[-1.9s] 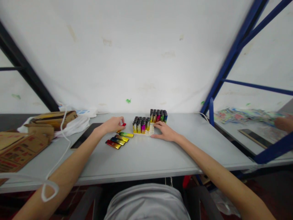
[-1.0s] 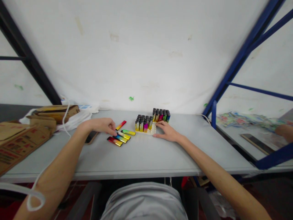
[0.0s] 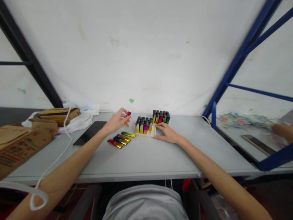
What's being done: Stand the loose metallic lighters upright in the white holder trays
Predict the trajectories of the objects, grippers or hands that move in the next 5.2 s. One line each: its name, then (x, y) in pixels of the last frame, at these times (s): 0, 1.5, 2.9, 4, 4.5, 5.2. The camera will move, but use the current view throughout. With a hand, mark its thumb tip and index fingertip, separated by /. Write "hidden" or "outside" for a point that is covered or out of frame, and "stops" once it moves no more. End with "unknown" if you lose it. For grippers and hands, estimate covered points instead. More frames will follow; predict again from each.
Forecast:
red-orange and gold lighter: (128, 119) (130, 121) (151, 125) (150, 128) stops
green and gold lighter: (129, 134) (129, 134) hidden (131, 134) (127, 125) (128, 125)
silver and gold lighter: (124, 137) (124, 137) hidden (126, 139) (126, 129) (124, 129)
blue and gold lighter: (120, 141) (120, 141) hidden (125, 142) (124, 131) (121, 131)
left hand: (132, 117)/(128, 115) (133, 114)/(130, 122) (152, 128)/(152, 127) (130, 142)/(133, 134) (130, 132)/(130, 126) (124, 126)/(125, 126)

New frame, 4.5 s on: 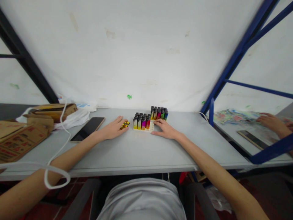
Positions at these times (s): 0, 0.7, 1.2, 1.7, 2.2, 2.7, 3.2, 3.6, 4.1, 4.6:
green and gold lighter: (125, 122) (126, 122) (126, 116) (129, 109) (136, 120) (138, 122) (143, 117) (148, 123) (147, 124) (148, 126)
left hand: (128, 128)/(128, 123) (121, 123)/(123, 123) (127, 113)/(126, 112) (132, 103)/(135, 105) (139, 113)/(134, 124) (141, 116)/(138, 125) (146, 116)/(147, 116) (149, 125)/(151, 122) (148, 125)/(149, 124) (149, 125)/(152, 124)

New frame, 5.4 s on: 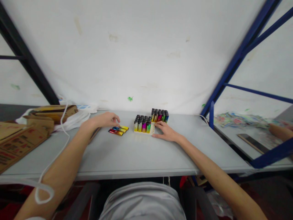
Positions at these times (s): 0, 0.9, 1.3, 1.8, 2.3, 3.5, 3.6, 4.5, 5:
blue and gold lighter: (119, 130) (120, 129) (123, 115) (127, 110) (131, 119) (157, 118) (154, 121) stops
left hand: (120, 126)/(118, 124) (118, 130)/(115, 129) (123, 115)/(121, 112) (128, 103)/(131, 106) (133, 113)/(131, 121) (159, 119)/(159, 118) (156, 121)/(156, 120) (154, 121)/(155, 121) (153, 122)/(154, 123)

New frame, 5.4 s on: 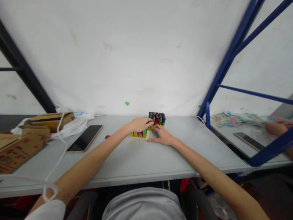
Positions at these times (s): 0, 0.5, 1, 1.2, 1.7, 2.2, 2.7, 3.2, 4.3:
silver and gold lighter: (122, 132) (122, 132) (124, 120) (131, 116) (132, 117) (129, 121) (131, 119) (150, 125) (149, 127)
left hand: (153, 123)/(152, 124) (123, 130)/(122, 130) (126, 124)/(123, 122) (132, 115)/(130, 115) (134, 112)/(137, 115) (131, 116)/(127, 123) (135, 112)/(136, 116) (154, 123)/(154, 122) (152, 127)/(151, 128)

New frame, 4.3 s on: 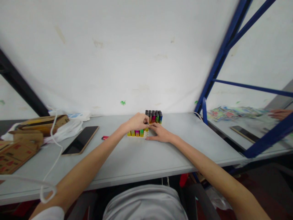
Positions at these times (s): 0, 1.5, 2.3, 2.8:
red and gold lighter: (105, 138) (109, 139) (114, 117) (115, 125)
left hand: (149, 126)/(148, 127) (111, 141)/(109, 138) (117, 112)/(117, 117) (117, 119)/(116, 126)

